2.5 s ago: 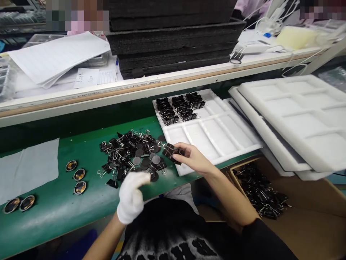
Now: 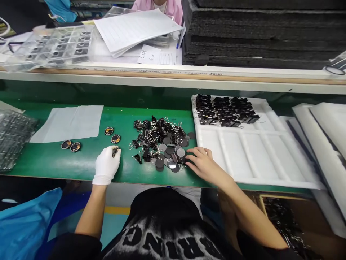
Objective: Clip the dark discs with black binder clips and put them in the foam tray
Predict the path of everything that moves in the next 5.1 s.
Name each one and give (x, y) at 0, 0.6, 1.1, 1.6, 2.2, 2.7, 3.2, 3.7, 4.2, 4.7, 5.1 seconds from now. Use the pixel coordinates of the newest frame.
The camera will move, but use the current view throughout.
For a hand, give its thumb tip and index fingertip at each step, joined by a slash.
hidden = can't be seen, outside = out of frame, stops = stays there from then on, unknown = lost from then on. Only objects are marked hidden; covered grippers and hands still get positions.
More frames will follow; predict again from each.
round black and gold watch case: (115, 152) (166, 149) (179, 161) (199, 167) (205, 167) (200, 171) (195, 178) (194, 176) (197, 161) (192, 164) (202, 168)
dark disc: hidden (185, 146) (179, 159) (198, 166) (201, 166) (198, 170) (193, 178) (192, 176) (195, 159) (191, 164) (201, 167)
black binder clip: hidden hidden hidden hidden (181, 143) (184, 164) (182, 169) (181, 170) (182, 168) (185, 170) (197, 174)
left hand: (119, 150)/(117, 147) (163, 146)/(166, 137) (178, 162)/(182, 148) (182, 149)/(180, 146) (177, 138)/(173, 148) (178, 168)/(168, 170) (179, 179)/(167, 177) (180, 181)/(167, 179) (179, 179)/(169, 185) (181, 182)/(172, 188) (171, 151)/(164, 146)
right hand: (188, 161)/(185, 159) (184, 148)/(186, 146) (178, 163)/(179, 153) (196, 167)/(193, 163) (204, 166)/(198, 159) (198, 171)/(194, 166) (193, 177)/(188, 174) (192, 176)/(187, 174) (197, 157)/(193, 156) (192, 161)/(187, 161) (204, 164)/(198, 165)

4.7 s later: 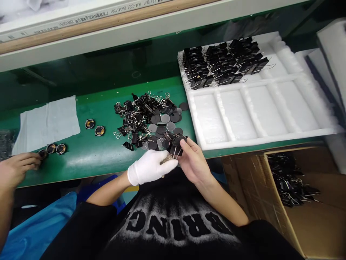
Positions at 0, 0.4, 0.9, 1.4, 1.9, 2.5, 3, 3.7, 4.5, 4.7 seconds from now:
round black and gold watch case: (180, 143) (192, 144) (190, 153) (181, 157) (189, 144) (184, 159) (184, 157) (195, 145) (287, 59) (272, 64)
dark disc: (180, 142) (192, 142) (190, 151) (181, 157) (189, 143) (184, 159) (184, 156) (195, 144) (288, 57) (272, 64)
black binder clip: (176, 149) (189, 151) (187, 158) hidden hidden (192, 155) (193, 153) (205, 143) (295, 57) hidden
black binder clip: hidden hidden (168, 141) (173, 149) (170, 151) (175, 162) (176, 159) (187, 144) (278, 60) (263, 66)
left hand: (174, 161)/(166, 170) (159, 132)/(151, 128) (166, 132)/(165, 135) (165, 161)/(152, 161) (163, 157)/(150, 161) (168, 169)/(154, 173) (168, 167)/(157, 171) (185, 147)/(172, 153) (171, 160)/(179, 151) (169, 159)/(177, 151)
right hand: (180, 139)/(177, 138) (194, 138)/(189, 140) (188, 151)/(187, 146) (177, 159)/(176, 152) (184, 146)/(183, 142) (183, 170)/(183, 165) (182, 167)/(181, 164) (195, 150)/(190, 142) (269, 68)/(272, 61) (257, 71)/(260, 65)

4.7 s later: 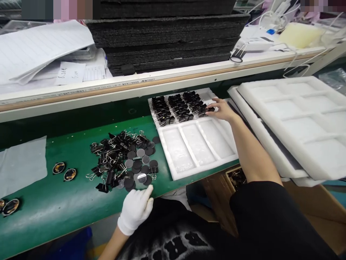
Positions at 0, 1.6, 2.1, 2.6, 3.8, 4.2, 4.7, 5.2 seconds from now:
group of black and gold watch cases: (8, 207) (8, 207) outside (55, 194) (62, 200) stops
round black and gold watch case: (70, 174) (70, 174) (70, 174) (70, 174) (89, 182) (101, 172) (89, 175) (137, 178)
dark disc: hidden (145, 181) (145, 181) (145, 181) (151, 176) (128, 183) (124, 186) (138, 176)
left hand: (147, 196)/(154, 186) (62, 174)/(64, 164) outside (73, 192)/(58, 182) (89, 186)/(84, 190) (103, 176)/(98, 179) (90, 180)/(83, 185) (130, 186)/(121, 165)

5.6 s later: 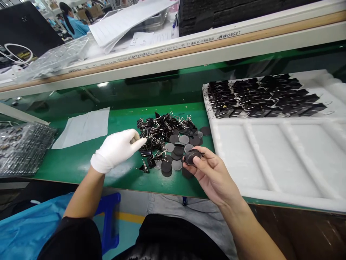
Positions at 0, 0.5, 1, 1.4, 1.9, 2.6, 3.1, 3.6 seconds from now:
round black and gold watch case: hidden (164, 163) (181, 182) (190, 165) (186, 159) (166, 177) (180, 173) (187, 172)
dark disc: (192, 157) (173, 161) (187, 179) (197, 160) (194, 161) (171, 178) (182, 172) (187, 172)
black binder clip: hidden (157, 143) (180, 167) (181, 167) (184, 166) (177, 168) (191, 164) (195, 160)
black binder clip: hidden hidden hidden hidden hidden (148, 167) (176, 168) (177, 170)
left hand: (144, 139)/(137, 141) (147, 136)/(149, 143) (175, 177)/(156, 174) (172, 170)/(157, 175) (163, 164)/(162, 173) (148, 171)/(136, 178) (168, 178)/(162, 169) (172, 179)/(157, 180)
right hand: (193, 156)/(193, 149) (171, 164)/(172, 155) (182, 184)/(179, 178) (195, 163)/(193, 153) (192, 164)/(192, 155) (171, 179)/(170, 165) (183, 175)/(181, 163) (189, 169)/(185, 159)

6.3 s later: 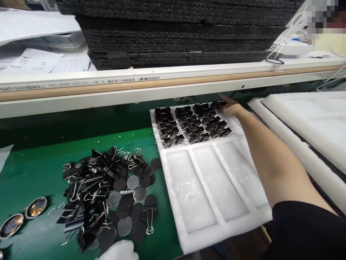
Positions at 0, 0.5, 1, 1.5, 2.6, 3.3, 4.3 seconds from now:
round black and gold watch case: (36, 208) (36, 208) (33, 210) (55, 221) (127, 216) (164, 214) (145, 252)
dark disc: hidden hidden hidden hidden (134, 217) (164, 213) (146, 251)
black binder clip: (150, 214) (150, 214) (150, 214) (150, 214) hidden (154, 203) (146, 207)

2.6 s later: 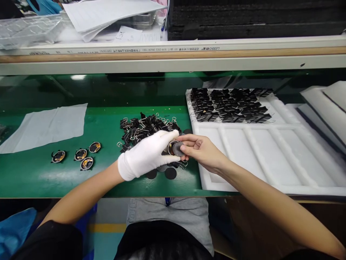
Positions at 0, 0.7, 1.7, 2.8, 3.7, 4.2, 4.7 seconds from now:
round black and gold watch case: (174, 148) (205, 148) (193, 159) (203, 154) (178, 170) (189, 164) (196, 161)
dark disc: (179, 149) (205, 147) (193, 159) (203, 155) (178, 170) (189, 164) (196, 162)
black binder clip: hidden (185, 156) (183, 151) (195, 149) (187, 160) (194, 158) (205, 152)
black binder clip: hidden hidden hidden hidden (174, 151) (182, 156) (187, 154)
left hand: (179, 158)/(178, 138) (181, 152)/(175, 157) (186, 159)/(169, 153) (169, 143)/(166, 140) (168, 134)/(160, 143) (178, 165)/(158, 162) (174, 168)/(168, 149)
right hand: (176, 147)/(175, 142) (205, 147)/(201, 147) (197, 158)/(191, 154) (203, 157)/(202, 147) (182, 169)/(180, 150) (185, 169)/(184, 153) (193, 161)/(191, 151)

